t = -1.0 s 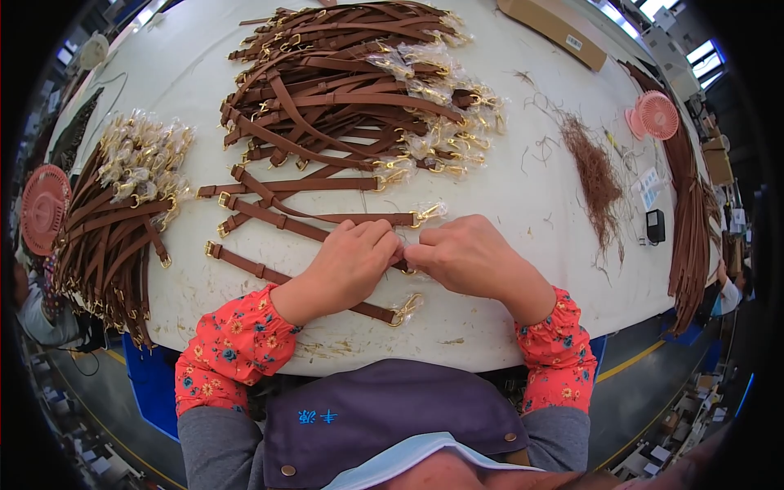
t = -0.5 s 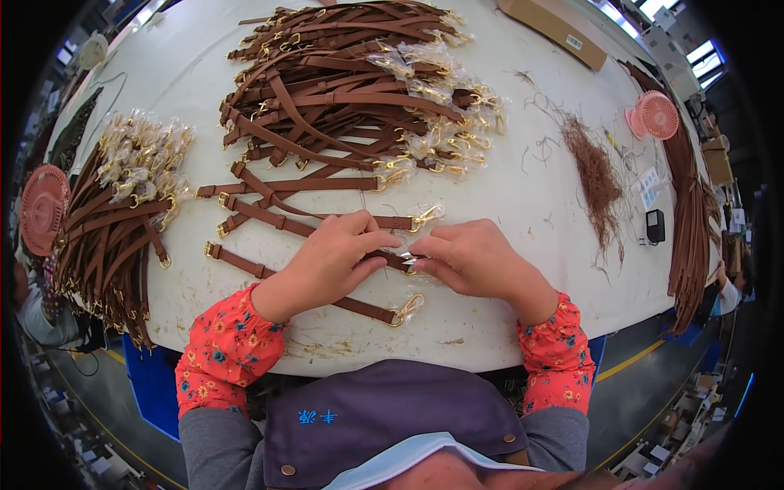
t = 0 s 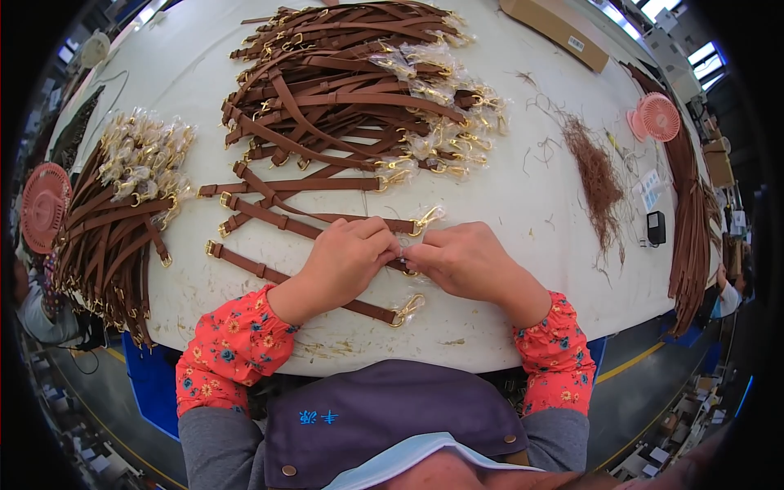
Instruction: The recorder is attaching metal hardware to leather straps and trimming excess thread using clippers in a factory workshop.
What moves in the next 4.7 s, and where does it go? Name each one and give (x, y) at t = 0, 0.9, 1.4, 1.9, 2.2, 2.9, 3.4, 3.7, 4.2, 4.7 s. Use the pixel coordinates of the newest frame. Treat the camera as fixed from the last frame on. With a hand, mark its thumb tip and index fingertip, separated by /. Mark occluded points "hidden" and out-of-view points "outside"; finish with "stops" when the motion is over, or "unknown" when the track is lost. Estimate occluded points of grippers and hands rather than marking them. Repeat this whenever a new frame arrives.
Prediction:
brown leather strap with gold clasp: (311, 233) (304, 229) (310, 234) (314, 236) (315, 235) (313, 236) (313, 235) (304, 249) stops
black thread clippers: (423, 261) (439, 264) (439, 276) (410, 264) (408, 266) (403, 263) (401, 262) (439, 226) (440, 258) (450, 245)
left hand: (389, 256)/(389, 253) (371, 237)/(376, 227) (382, 278)/(390, 251) (394, 262)/(391, 256) (390, 262)/(390, 255) (382, 265)/(394, 253) (388, 257)/(387, 252) (349, 211)/(355, 198) (394, 254)/(394, 239) (384, 251)/(393, 239)
right hand: (415, 265)/(426, 261) (425, 270)/(426, 250) (429, 289)/(421, 265) (420, 268)/(422, 261) (419, 269)/(426, 264) (411, 269)/(423, 263) (420, 268)/(422, 266) (425, 243)/(431, 216) (435, 262)/(449, 250) (436, 261)/(444, 249)

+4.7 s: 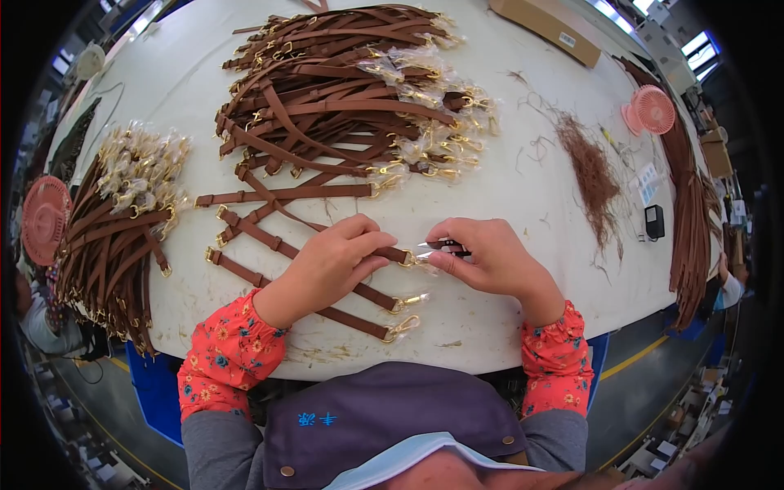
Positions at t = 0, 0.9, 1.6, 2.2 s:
brown leather strap with gold clasp: (318, 228) (320, 228) (319, 229) (362, 244)
black thread clippers: (445, 247) (405, 257) (404, 256) (429, 244)
left hand: (379, 256)/(387, 243) (385, 253)/(385, 248) (385, 253)/(385, 248) (356, 222)/(365, 207)
right hand: (431, 264)/(439, 252) (411, 259)/(425, 256) (411, 259)/(424, 256) (413, 259)/(421, 240)

